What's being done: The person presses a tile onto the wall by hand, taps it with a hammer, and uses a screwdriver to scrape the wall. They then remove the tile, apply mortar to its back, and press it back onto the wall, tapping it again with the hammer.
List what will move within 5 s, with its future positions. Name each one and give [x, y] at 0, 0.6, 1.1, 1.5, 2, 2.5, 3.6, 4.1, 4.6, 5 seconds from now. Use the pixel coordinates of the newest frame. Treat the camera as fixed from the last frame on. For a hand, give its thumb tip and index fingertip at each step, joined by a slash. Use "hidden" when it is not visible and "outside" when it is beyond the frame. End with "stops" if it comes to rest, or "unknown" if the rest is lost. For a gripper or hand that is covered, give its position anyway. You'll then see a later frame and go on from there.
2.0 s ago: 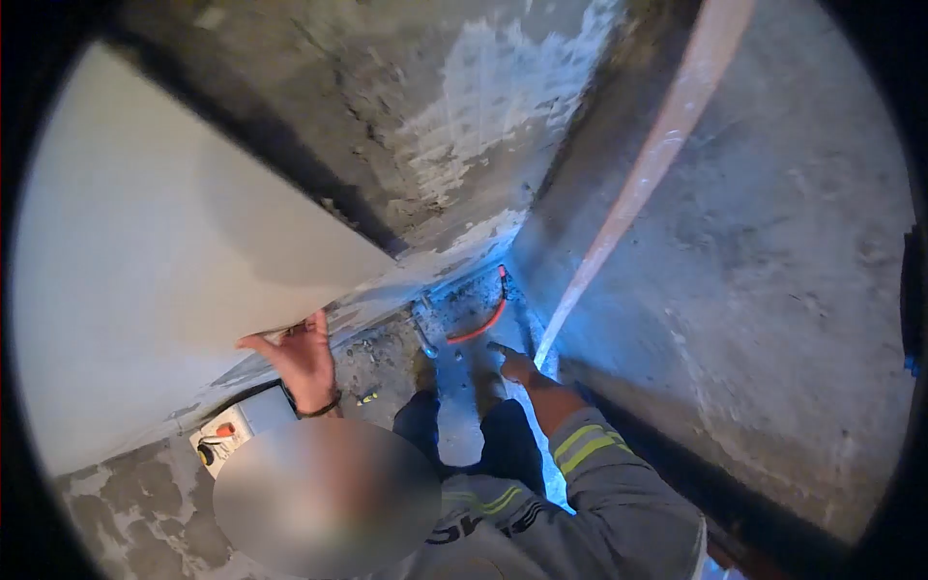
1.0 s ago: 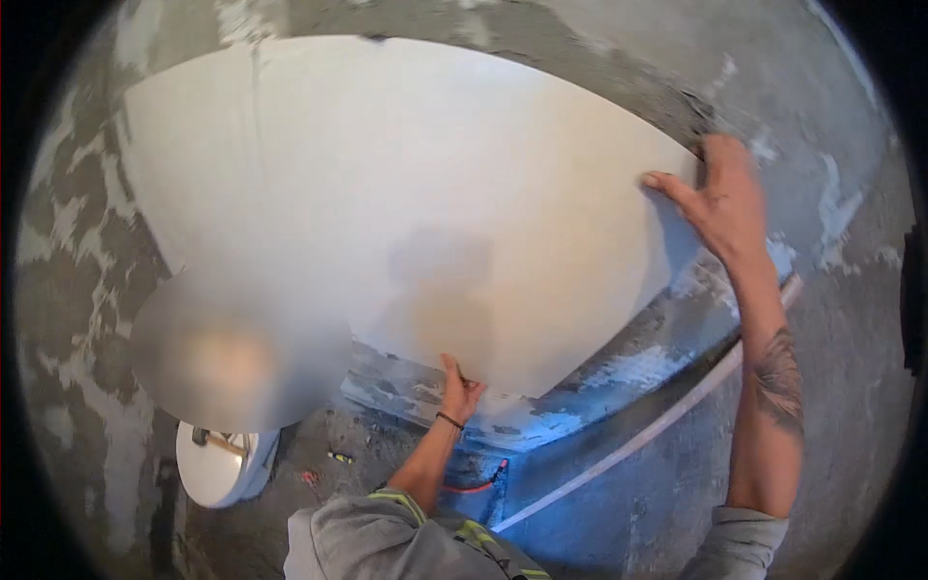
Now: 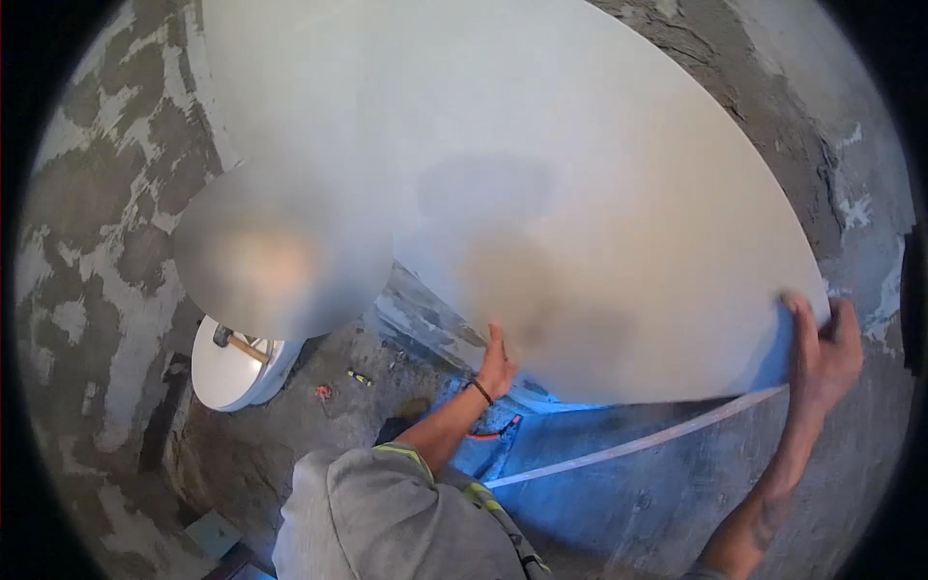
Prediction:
large cream tile with mortared back: [580, 217] [425, 458] [292, 530] [314, 505] [287, 454] [209, 485] [199, 512] [197, 515] [183, 539] [185, 544]
left hand: [493, 322]/[520, 323] [428, 393]/[466, 384] [335, 453]/[367, 444] [345, 484]/[368, 461] [352, 507]/[370, 473] [296, 535]/[312, 509] [252, 553]/[263, 552] [252, 557]/[259, 555] [231, 578]/[232, 572] [232, 577]/[236, 573]
right hand: [796, 295]/[823, 313] outside outside [374, 552]/[413, 542] [303, 543]/[314, 523] [125, 497]/[113, 469] [134, 482]/[130, 474] [131, 482]/[130, 479] [119, 509]/[122, 504] [121, 513]/[123, 505]

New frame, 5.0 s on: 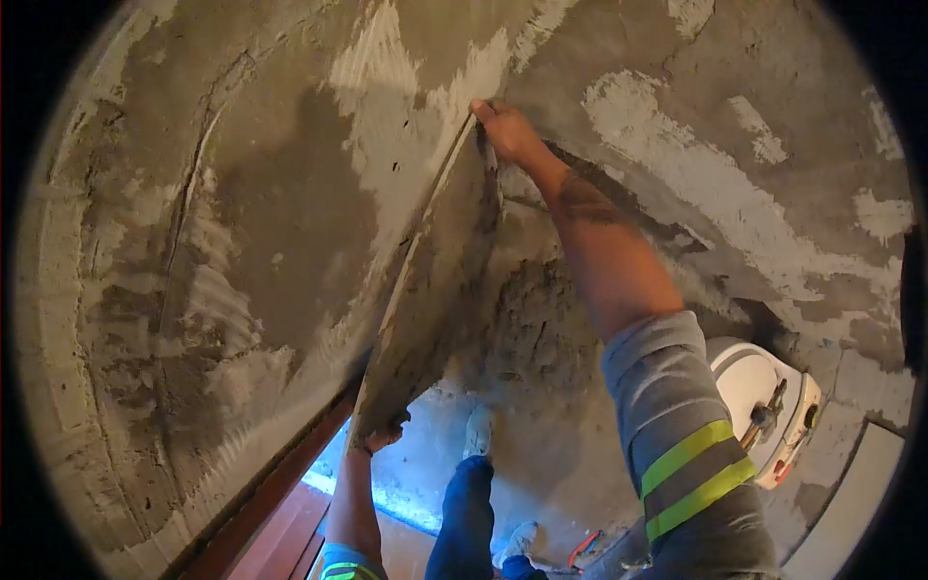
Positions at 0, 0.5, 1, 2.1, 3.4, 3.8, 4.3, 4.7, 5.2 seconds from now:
large cream tile with mortared back: [428, 283] [463, 274] stops
blue-handled claw hammer: [629, 561] [629, 561] [629, 561] [629, 561] [629, 561] [629, 561] [596, 525] [603, 531] outside
left hand: [394, 402]/[403, 402] [367, 437]/[375, 444] [447, 474]/[451, 454] [615, 516]/[625, 499] outside/[755, 578] outside/[719, 568] [590, 465]/[604, 447] [592, 489]/[617, 481] [721, 558]/[745, 539]
right hand: [473, 101]/[482, 105] [561, 455]/[563, 445] [652, 575]/[653, 563] outside outside [588, 578]/[587, 576] [587, 520]/[584, 521] [570, 543]/[567, 541] outside

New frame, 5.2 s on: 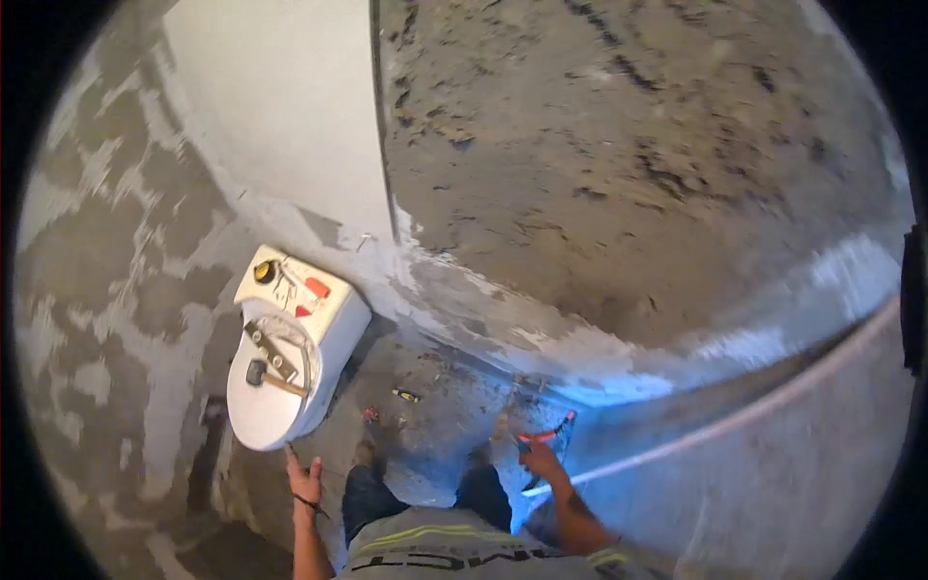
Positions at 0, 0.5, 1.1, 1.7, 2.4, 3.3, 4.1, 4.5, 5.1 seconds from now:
blue-handled claw hammer: [508, 428] [410, 427] [381, 349] [375, 277] [353, 328] [374, 283] [379, 423] [335, 401] [271, 250]
small metal nail: hidden hidden [365, 238] [365, 238] [365, 238] [361, 241] [290, 283] [269, 296] hidden
left hand: [316, 456]/[286, 437] [243, 402]/[227, 378] [189, 306]/[180, 281] [282, 196]/[284, 191] [355, 238]/[369, 247] [362, 235]/[372, 235] [283, 363]/[283, 364] [269, 299]/[266, 294] [245, 221]/[259, 220]
right hand: [517, 455]/[522, 449] [411, 464]/[422, 453] [354, 365]/[360, 375] [368, 261]/[358, 264] [336, 333]/[338, 339] [355, 294]/[368, 313] [381, 434]/[393, 450] [344, 421]/[357, 433] [251, 253]/[261, 260]

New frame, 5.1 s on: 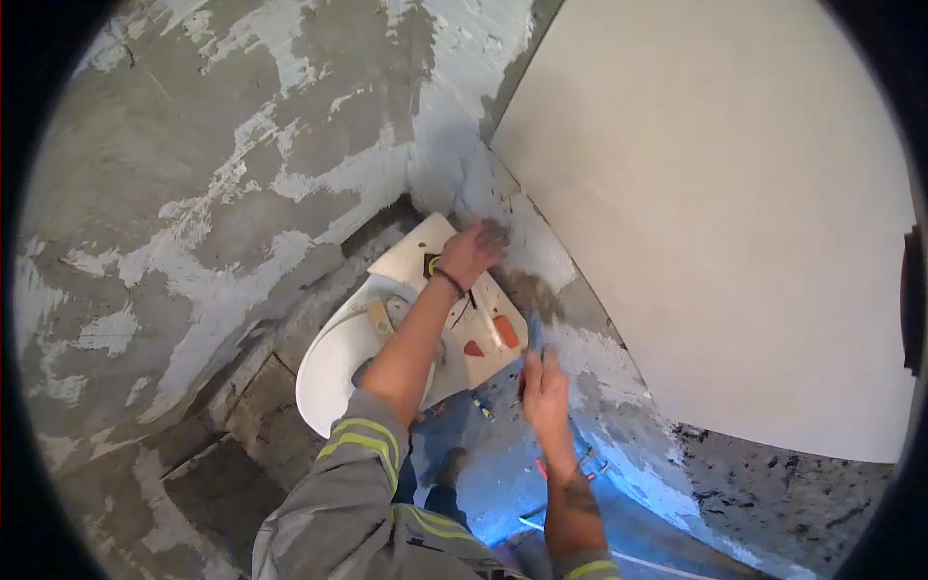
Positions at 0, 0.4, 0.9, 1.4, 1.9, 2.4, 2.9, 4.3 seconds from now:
blue-handled claw hammer: [532, 331] [539, 220] [525, 249] [500, 457] [512, 455] [614, 440] [631, 420] [622, 394]
small metal nail: [510, 193] [508, 193] [510, 194] [447, 298] hidden hidden hidden hidden
left hand: [476, 220]/[491, 223] [480, 169]/[510, 184] [498, 178]/[513, 182] [445, 303]/[444, 296] [468, 303]/[470, 283] [637, 314]/[619, 315] [640, 307]/[633, 306] [637, 286]/[643, 291]
right hand: [529, 357]/[531, 365] [535, 237]/[537, 260] [524, 274]/[531, 288] [498, 471]/[501, 478] [504, 473]/[504, 478] [629, 424]/[621, 429] [638, 406]/[633, 410] [589, 415]/[592, 413]

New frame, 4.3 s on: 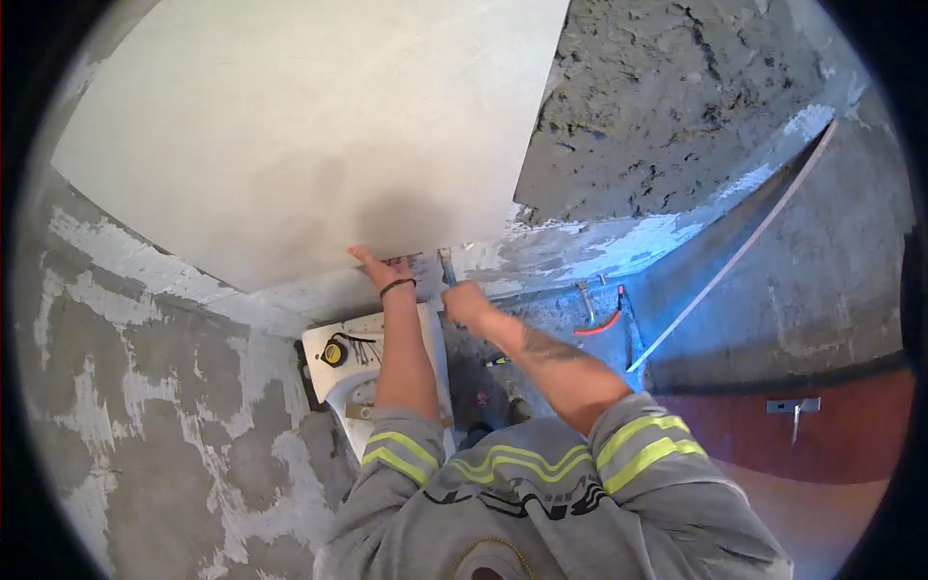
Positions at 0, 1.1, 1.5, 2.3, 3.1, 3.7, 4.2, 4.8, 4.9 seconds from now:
blue-handled claw hammer: [448, 273] [451, 279] [451, 280] [451, 277] [478, 311] [458, 318] [329, 316] [309, 316] [309, 316]
left hand: [348, 242]/[370, 228] [347, 247]/[366, 233] [349, 244]/[366, 228] [347, 244]/[363, 227] [358, 242]/[377, 231] [350, 280]/[361, 260] [358, 263]/[365, 253] [352, 253]/[361, 249] [355, 247]/[362, 243]
right hand: [450, 308]/[451, 304] [441, 303]/[445, 303] [452, 316]/[448, 309] [446, 303]/[451, 305] [479, 318]/[488, 324] [474, 338]/[482, 341] [319, 312]/[326, 317] [310, 324]/[313, 325] [313, 331]/[316, 333]

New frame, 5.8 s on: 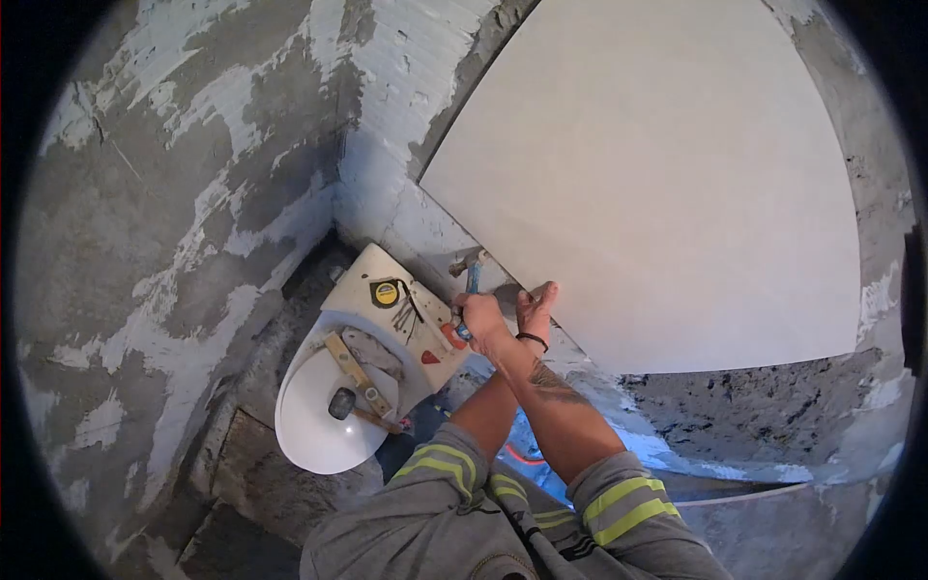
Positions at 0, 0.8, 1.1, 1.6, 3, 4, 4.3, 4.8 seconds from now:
blue-handled claw hammer: [473, 283] [468, 282] [469, 281] [469, 282] [466, 309] [882, 229] [877, 229] [891, 248]
left hand: [553, 282]/[541, 287] [551, 283]/[541, 282] [553, 281]/[543, 279] [552, 277]/[539, 278] [545, 285]/[533, 284] [551, 274]/[542, 272] stops
right hand: [454, 302]/[454, 305] [450, 295]/[449, 304] [451, 296]/[449, 307] [450, 298]/[451, 305] [460, 302]/[458, 307] [879, 249]/[843, 229] [874, 234]/[833, 217] [827, 334]/[863, 285]

